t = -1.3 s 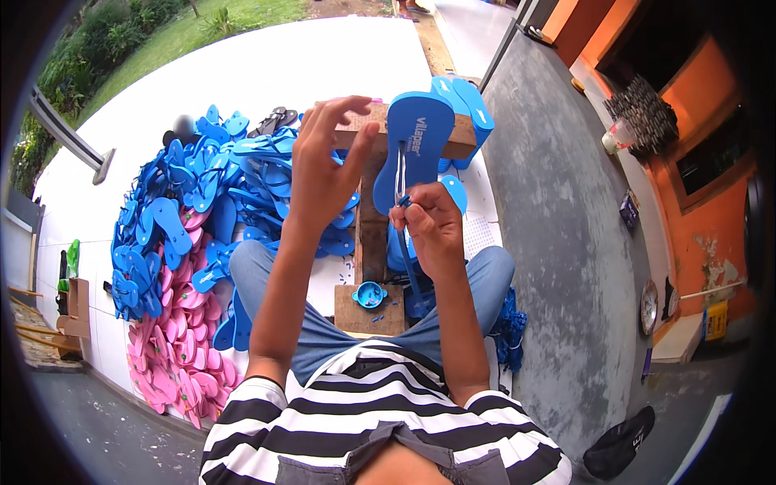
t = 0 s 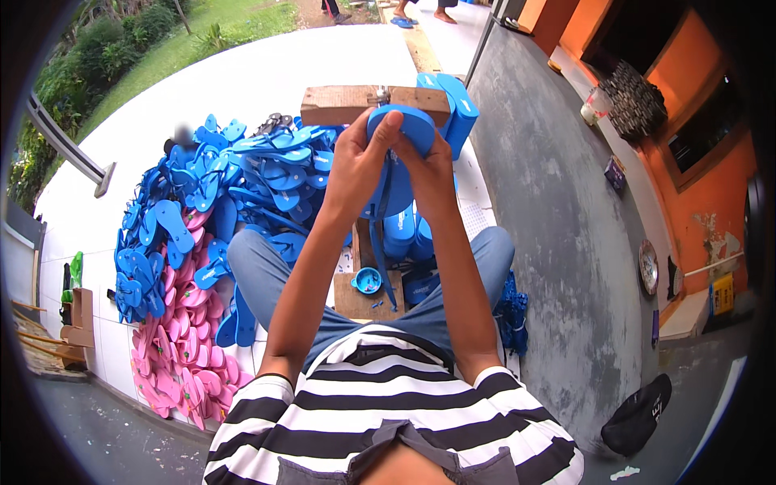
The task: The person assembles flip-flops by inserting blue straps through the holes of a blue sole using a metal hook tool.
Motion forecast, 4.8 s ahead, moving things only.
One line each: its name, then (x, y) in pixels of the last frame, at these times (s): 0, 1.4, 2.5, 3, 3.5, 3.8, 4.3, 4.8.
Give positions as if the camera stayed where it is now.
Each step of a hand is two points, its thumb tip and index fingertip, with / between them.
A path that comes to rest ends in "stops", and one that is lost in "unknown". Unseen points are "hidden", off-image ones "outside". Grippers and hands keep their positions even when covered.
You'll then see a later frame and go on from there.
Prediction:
blue flip-flop with strap: (398, 158) (379, 242) (371, 121) (371, 132) stops
left hand: (395, 113)/(403, 124) (391, 252)/(378, 220) (387, 111)/(351, 74) (367, 217)/(368, 204) (386, 170)/(385, 159) (400, 230)/(409, 204) (406, 217)/(402, 207) (345, 96)/(335, 77)
right hand: (389, 133)/(387, 118) (398, 239)/(404, 216) (390, 128)/(396, 136) (403, 262)/(396, 266) (410, 246)/(402, 246) (427, 231)/(426, 223) (407, 178)/(396, 180) (401, 158)/(389, 193)

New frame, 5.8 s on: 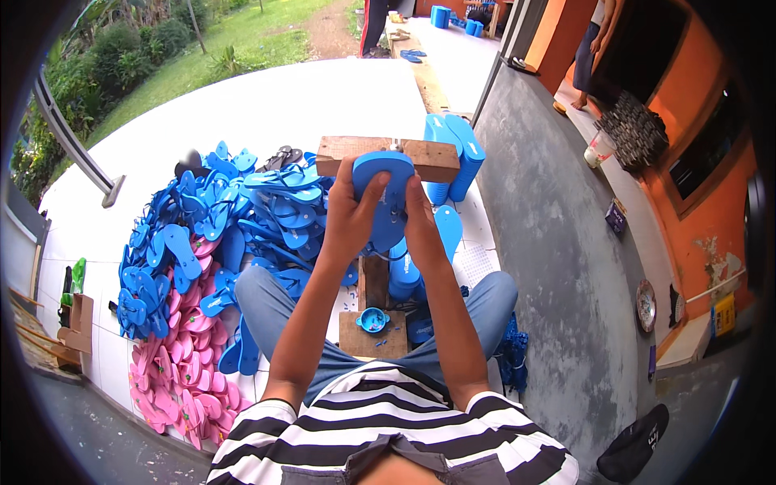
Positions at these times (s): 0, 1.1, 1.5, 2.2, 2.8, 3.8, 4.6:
blue flip-flop with strap: (384, 198) (392, 294) (369, 299) (370, 316) (362, 303) (315, 261) (337, 288)
blue flip-flop with strap: (421, 326) (421, 326) (421, 326) (421, 326) (436, 326) (383, 293) (328, 277)
left hand: (387, 174)/(379, 163) (398, 303)/(380, 284) (370, 291)/(357, 270) (342, 313)/(338, 302) (334, 333)/(342, 317) (321, 287)/(320, 276) (340, 317)/(343, 306)
right hand: (420, 176)/(395, 166) (395, 295)/(395, 273) (385, 306)/(383, 273) (399, 306)/(398, 312) (460, 329)/(453, 302) (429, 319)/(437, 304) (370, 294)/(369, 287)

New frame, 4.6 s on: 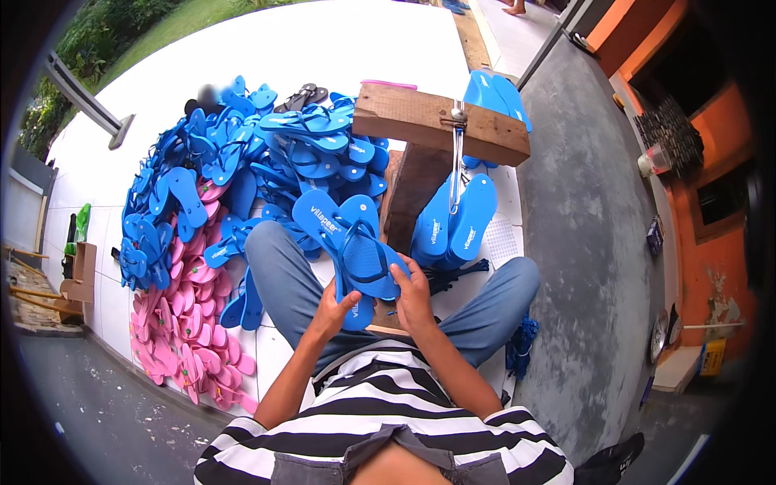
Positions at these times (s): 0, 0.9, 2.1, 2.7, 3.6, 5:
blue flip-flop sole: (435, 221) (435, 221) (420, 263) (432, 230) (434, 145) (437, 147)
blue flip-flop sole: (473, 218) (473, 218) (473, 218) (473, 218) (473, 218) (466, 241)
left hand: (359, 291)/(360, 273) (299, 206)/(290, 215) (430, 258)/(420, 230) (434, 243)/(430, 217) (445, 136)/(426, 88) (434, 269)/(438, 204)
right hand: (393, 266)/(391, 255) (411, 265)/(408, 261) (398, 323)/(451, 283) (444, 243)/(467, 221) (456, 179)/(468, 187) (439, 261)/(483, 215)

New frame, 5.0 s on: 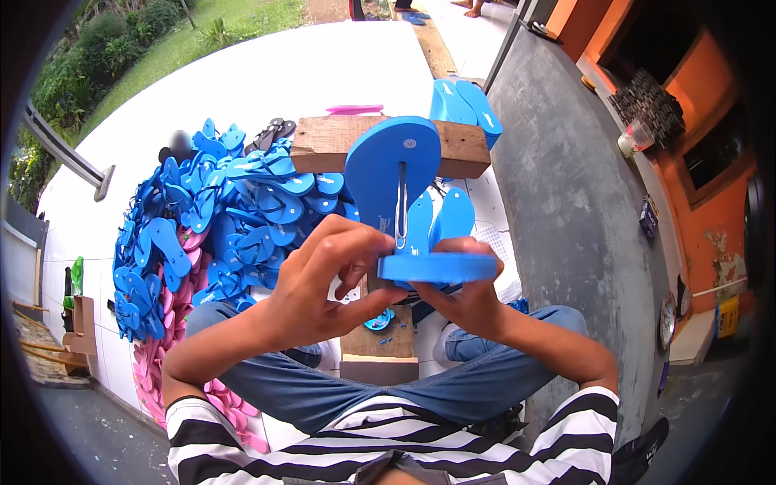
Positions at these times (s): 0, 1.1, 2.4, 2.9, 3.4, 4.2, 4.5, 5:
blue flip-flop sole: (388, 173) (388, 173) (374, 180) (383, 173) (379, 176) (361, 179) (366, 169) (359, 178)
blue flip-flop sole: (436, 267) (403, 270) (408, 182) (409, 181) (411, 182) (409, 174) (412, 171) (401, 183)
left hand: (397, 306)/(385, 240) (378, 275)/(374, 244) (379, 171)/(360, 135) (389, 198)/(372, 131) (386, 202)/(372, 133) (365, 219)/(337, 183) (378, 222)/(364, 198) (348, 205)/(318, 168)
right hand: (412, 291)/(450, 237) (415, 277)/(429, 249) (417, 189)/(453, 157) (412, 219)/(425, 188) (402, 240)/(421, 224) (423, 231)/(445, 213) (419, 218)/(434, 201) (457, 215)/(476, 194)

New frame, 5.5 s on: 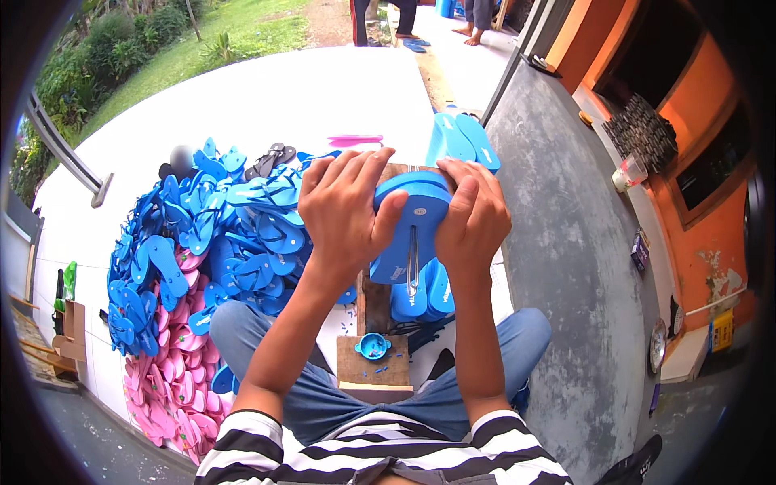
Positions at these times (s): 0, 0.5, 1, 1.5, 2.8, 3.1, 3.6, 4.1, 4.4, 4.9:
blue flip-flop sole: (395, 216) (392, 216) (427, 220) (404, 220) stops
blue flip-flop sole: (407, 230) (402, 230) (438, 232) (413, 230) stops
left hand: (412, 191)/(385, 153) (408, 195)/(377, 163) (452, 196)/(414, 173) (413, 183)/(388, 169) (409, 181)/(388, 164) (403, 179)/(389, 160) (407, 183)/(389, 168) (403, 181)/(388, 169) (404, 185)/(385, 170) (405, 188)/(386, 168)
right hand: (462, 180)/(449, 163) (449, 186)/(442, 176) (488, 189)/(474, 177) (406, 317)/(415, 303) (378, 361)/(373, 337) (377, 361)/(376, 337) (427, 345)/(394, 322) (431, 292)/(419, 251) (429, 280)/(416, 244) (419, 298)/(417, 263)

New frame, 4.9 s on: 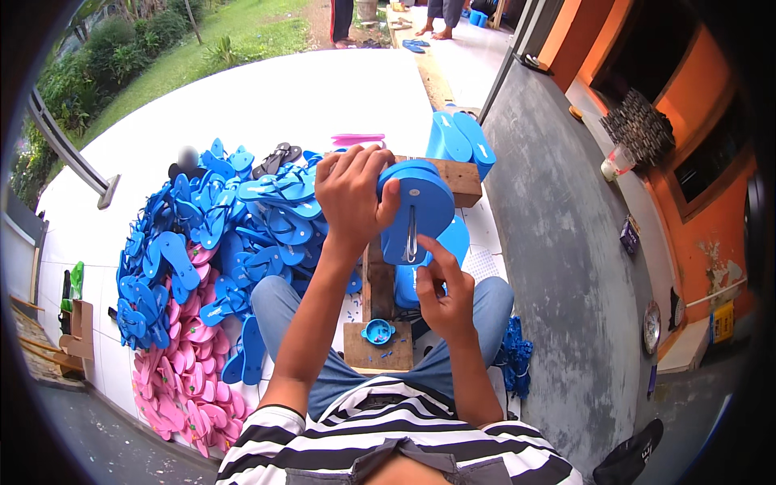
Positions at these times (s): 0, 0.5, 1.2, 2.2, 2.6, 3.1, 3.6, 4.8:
left hand: (404, 174)/(388, 159) (403, 173)/(388, 161) (405, 175)/(388, 162) (402, 174)/(388, 160) (402, 172)/(389, 157) (402, 169)/(390, 157) (401, 170)/(390, 153) (419, 302)/(427, 294)
right hand: (419, 273)/(416, 241) (407, 276)/(404, 246) (404, 265)/(411, 227) (446, 262)/(449, 241) (379, 273)/(398, 248) (383, 314)/(383, 309) (421, 312)/(424, 321) (479, 330)/(481, 330)

